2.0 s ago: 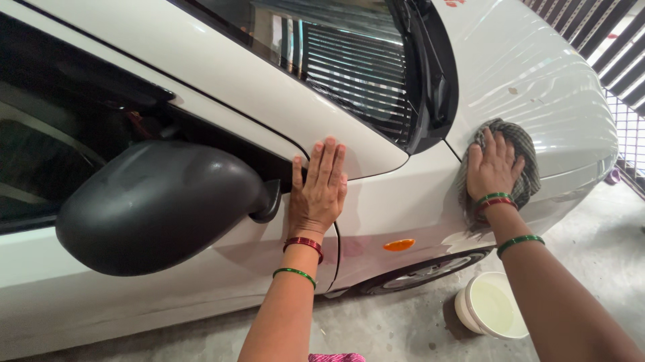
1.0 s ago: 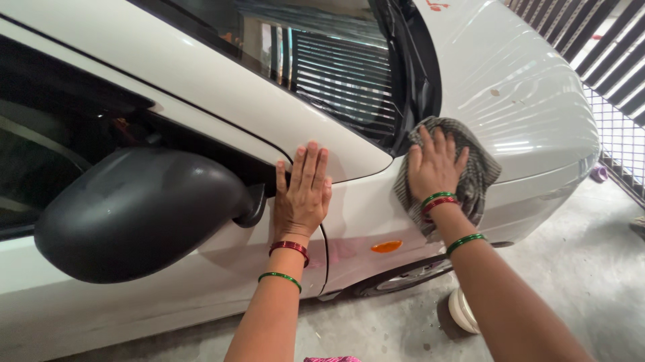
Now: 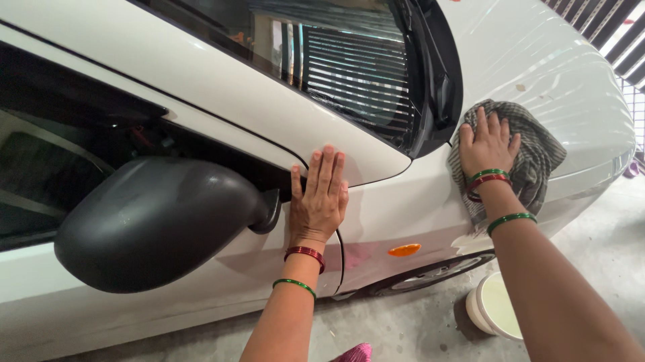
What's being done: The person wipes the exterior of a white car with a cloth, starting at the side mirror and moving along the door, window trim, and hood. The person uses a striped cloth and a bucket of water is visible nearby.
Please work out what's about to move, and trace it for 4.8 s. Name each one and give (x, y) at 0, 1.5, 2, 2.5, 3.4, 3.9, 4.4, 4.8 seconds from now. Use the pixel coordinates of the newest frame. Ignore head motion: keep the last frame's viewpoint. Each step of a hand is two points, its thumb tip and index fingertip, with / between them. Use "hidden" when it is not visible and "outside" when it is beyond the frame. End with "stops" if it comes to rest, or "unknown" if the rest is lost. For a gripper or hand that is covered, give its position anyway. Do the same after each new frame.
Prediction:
grey striped cloth: (509, 161) (484, 172) (494, 163) (494, 159) (440, 172) (441, 160) stops
left hand: (343, 183)/(339, 153) (346, 187)/(342, 157) (348, 200)/(342, 165) (437, 258)/(445, 236) (351, 105)/(342, 72) (336, 112)/(335, 65) (340, 109)/(332, 71) (339, 107)/(331, 72)
right hand: (465, 128)/(483, 109) (447, 140)/(455, 119) (451, 131)/(459, 111) (449, 127)/(453, 108) (370, 176)/(370, 146) (384, 143)/(391, 119) (388, 135)/(395, 113) (380, 152)/(395, 131)

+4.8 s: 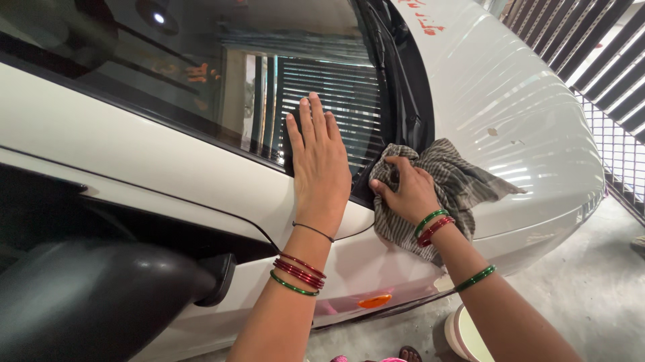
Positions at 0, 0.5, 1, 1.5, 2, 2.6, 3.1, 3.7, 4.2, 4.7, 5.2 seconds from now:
grey striped cloth: (440, 191) (445, 185) (441, 188) (441, 188) (442, 188) (442, 187) (441, 187) (441, 188) (441, 189) (420, 203) (418, 178)
left hand: (332, 148)/(324, 111) (338, 147)/(326, 116) (334, 145)/(324, 108) (334, 147)/(326, 112) (335, 148)/(327, 113) (337, 147)/(328, 112) (335, 147)/(327, 113) (334, 147)/(326, 115) (332, 147)/(323, 115) (335, 140)/(322, 110) (344, 140)/(324, 108)
right hand: (375, 183)/(391, 160) (389, 162)/(401, 153) (383, 182)/(392, 161) (384, 178)/(392, 159) (385, 178)/(394, 160) (384, 177)/(393, 160) (390, 178)/(392, 161) (387, 178)/(390, 160) (386, 177)/(390, 160) (362, 219)/(355, 191) (363, 152)/(364, 127)

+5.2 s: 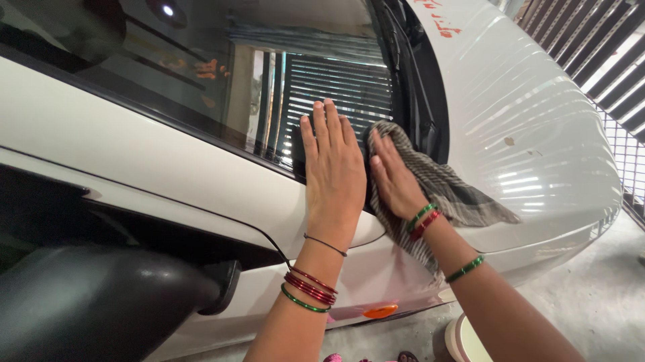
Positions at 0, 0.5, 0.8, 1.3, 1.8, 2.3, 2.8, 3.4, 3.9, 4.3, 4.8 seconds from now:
grey striped cloth: (433, 189) (432, 163) (427, 162) (444, 174) (434, 185) (432, 201) (444, 180) (445, 167) (446, 187) (428, 205) (423, 166)
left hand: (358, 149)/(338, 114) (352, 151)/(340, 116) (351, 150)/(339, 116) (351, 150)/(338, 118) (350, 154)/(338, 120) (348, 153)/(337, 121) (347, 154)/(336, 122) (348, 152)/(336, 123) (351, 151)/(340, 121) (354, 147)/(345, 120) (356, 146)/(346, 124)
right hand: (376, 160)/(378, 132) (392, 106)/(401, 97) (392, 100)/(404, 99) (390, 139)/(402, 134) (382, 179)/(389, 187) (379, 201)/(389, 183) (396, 158)/(400, 152) (401, 149)/(402, 137) (395, 185)/(395, 165) (382, 226)/(369, 202) (364, 152)/(361, 124)

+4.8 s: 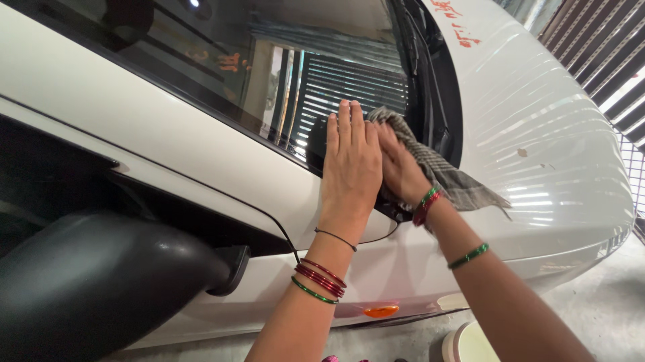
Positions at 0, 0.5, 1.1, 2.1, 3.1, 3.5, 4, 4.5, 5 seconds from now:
grey striped cloth: (433, 169) (430, 158) (439, 177) (407, 115) (428, 143) (429, 159) (430, 178) (440, 175) (437, 184)
left hand: (371, 141)/(364, 121) (370, 142)/(361, 118) (382, 146)/(369, 109) (396, 131)/(363, 90) (396, 130)/(360, 94) (385, 131)/(358, 96) stops
right hand: (377, 152)/(376, 125) (401, 114)/(405, 100) (382, 187)/(379, 161) (370, 98)/(373, 76) (393, 130)/(409, 116) (389, 172)/(413, 150) (399, 220)/(408, 212) (407, 215)/(421, 205) (406, 223)/(412, 208)

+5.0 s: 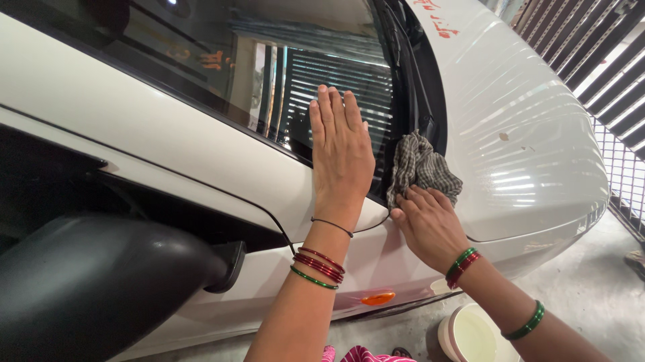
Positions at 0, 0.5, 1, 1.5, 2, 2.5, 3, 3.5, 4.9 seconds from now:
grey striped cloth: (423, 171) (423, 169) (422, 161) (423, 159) (422, 172) (431, 160) (427, 165) (422, 167) (412, 171)
left hand: (365, 123)/(344, 91) (367, 123)/(343, 92) (366, 123)/(343, 92) (364, 123)/(343, 95) (364, 122)/(342, 96) (366, 126)/(344, 100) (364, 128)/(343, 103) (362, 130)/(340, 103) (360, 135)/(346, 116)
right hand: (396, 210)/(401, 196) (393, 210)/(397, 187) (388, 184)/(396, 160) (388, 182)/(401, 161) (388, 209)/(395, 188) (397, 172)/(404, 170) (398, 189)/(399, 173) (396, 191)/(394, 174) (416, 168)/(414, 169)

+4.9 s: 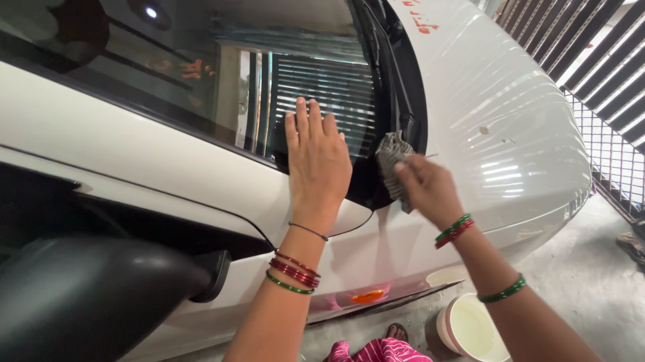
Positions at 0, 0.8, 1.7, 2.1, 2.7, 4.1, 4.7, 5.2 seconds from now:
grey striped cloth: (396, 168) (428, 191) (425, 180) (422, 191) (424, 196) (411, 206) stops
left hand: (342, 134)/(327, 116) (391, 134)/(391, 126) (386, 143)/(390, 130) (381, 143)/(390, 135) (377, 141)/(388, 131) (382, 138)/(392, 129) (379, 142)/(389, 134) (376, 143)/(383, 142)
right hand: (400, 165)/(399, 166) (411, 177)/(410, 168) (398, 168)/(403, 169) (390, 184)/(405, 193) (381, 184)/(392, 191) (386, 208)/(385, 206) (378, 207)/(383, 202) (379, 207)/(388, 204)

